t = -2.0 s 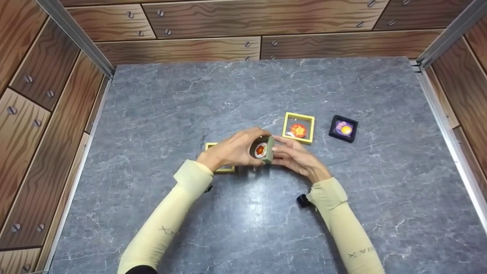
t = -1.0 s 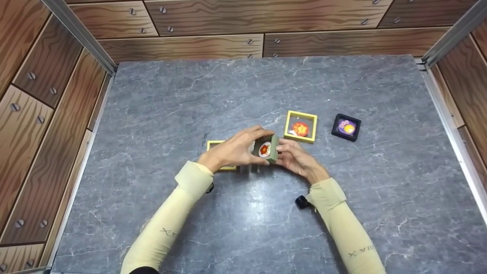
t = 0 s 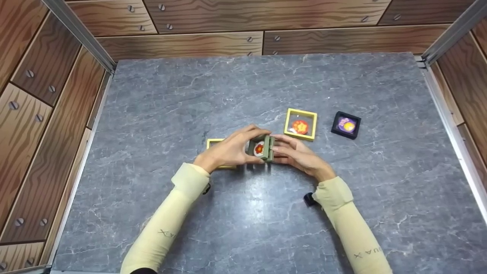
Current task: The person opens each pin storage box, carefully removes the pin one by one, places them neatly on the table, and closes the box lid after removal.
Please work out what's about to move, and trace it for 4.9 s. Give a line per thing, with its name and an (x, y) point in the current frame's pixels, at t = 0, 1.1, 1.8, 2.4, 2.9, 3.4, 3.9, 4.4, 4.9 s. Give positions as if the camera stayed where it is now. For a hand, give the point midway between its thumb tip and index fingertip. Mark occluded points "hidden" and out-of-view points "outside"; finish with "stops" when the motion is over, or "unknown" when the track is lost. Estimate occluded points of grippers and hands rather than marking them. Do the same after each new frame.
left hand: (274, 151) (271, 153) (266, 151) (261, 152) stops
right hand: (277, 147) (272, 153) (276, 155) (275, 156) (274, 158) (274, 158) (270, 155) (262, 159) (260, 160)

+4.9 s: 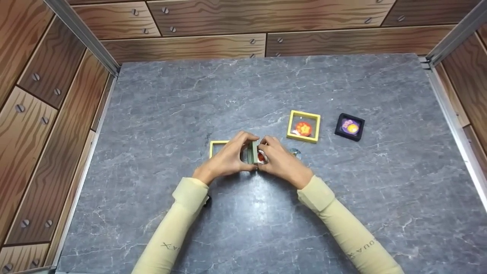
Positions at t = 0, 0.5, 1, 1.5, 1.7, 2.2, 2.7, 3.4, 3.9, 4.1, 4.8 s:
white pin with red flower: (263, 157) (265, 155) (281, 152) (298, 154) (305, 153) (323, 154) (328, 154) stops
right hand: (264, 162) (266, 160) (282, 156) (299, 157) (304, 157) (322, 157) (328, 158) (329, 158) (328, 158) (327, 157) (316, 150)

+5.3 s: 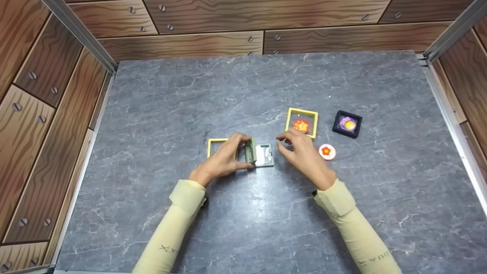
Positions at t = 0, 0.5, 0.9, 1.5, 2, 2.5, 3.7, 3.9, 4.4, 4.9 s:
left hand: (259, 157) (258, 157) (259, 157) (264, 156) (268, 158) (267, 160) (287, 139) (292, 131) (304, 125) (314, 128)
right hand: (283, 145) (263, 143) (259, 145) (269, 146) (274, 148) (275, 150) (312, 134) (320, 130) stops

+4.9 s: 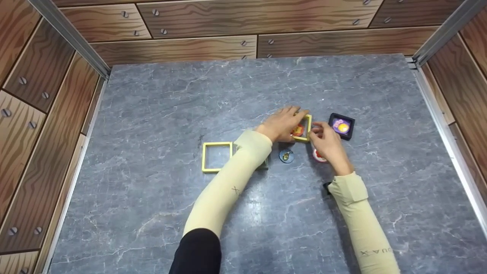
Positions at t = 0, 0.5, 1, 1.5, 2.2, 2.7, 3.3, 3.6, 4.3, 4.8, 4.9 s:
yellow square pin box: (298, 128) (299, 128) (298, 126) (292, 126) (286, 134) (285, 136) (285, 135) (286, 136) (287, 143) (288, 147) (287, 148)
red pin with yellow star: (298, 131) (298, 131) (298, 129) (291, 129) (284, 138) (283, 139) (283, 140) (285, 140) (287, 143) (288, 146) (288, 147)
left hand: (308, 130) (308, 130) (306, 131) (300, 130) (295, 138) (294, 138) (294, 138) (296, 137) (299, 140) (294, 152) (293, 151)
right hand: (317, 132) (317, 133) (316, 130) (310, 131) (305, 139) (303, 141) (303, 136) (305, 134) (301, 138) stops

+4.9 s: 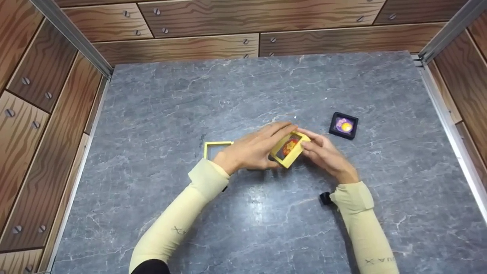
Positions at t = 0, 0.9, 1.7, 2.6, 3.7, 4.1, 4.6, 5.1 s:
yellow square pin box: (289, 148) (288, 149) (287, 151) (287, 153) (282, 157) (279, 158) (272, 161) (260, 166)
red pin with yellow star: (290, 147) (287, 150) (285, 151) (284, 154) (280, 158) (275, 158) (268, 162) (254, 167)
left hand: (295, 151) (301, 154) (299, 154) (299, 157) (295, 165) (290, 163) (282, 165) (269, 168)
right hand: (303, 140) (300, 144) (299, 148) (298, 147) (294, 152) (292, 152) (287, 157) (281, 163)

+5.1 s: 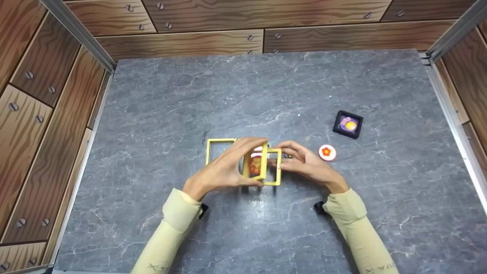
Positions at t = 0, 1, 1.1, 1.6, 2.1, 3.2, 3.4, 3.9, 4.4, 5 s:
yellow square pin box: (263, 164) (244, 177) (242, 178) (236, 183) (230, 187) (220, 190) stops
red pin with yellow star: (256, 165) (239, 178) (238, 179) (232, 183) (227, 185) (217, 188) stops
left hand: (272, 166) (249, 176) (248, 178) (241, 182) (235, 186) (213, 190) stops
right hand: (284, 161) (265, 180) (264, 183) (260, 186) (253, 189) (243, 192) (243, 192) (243, 192) (243, 189) (226, 194)

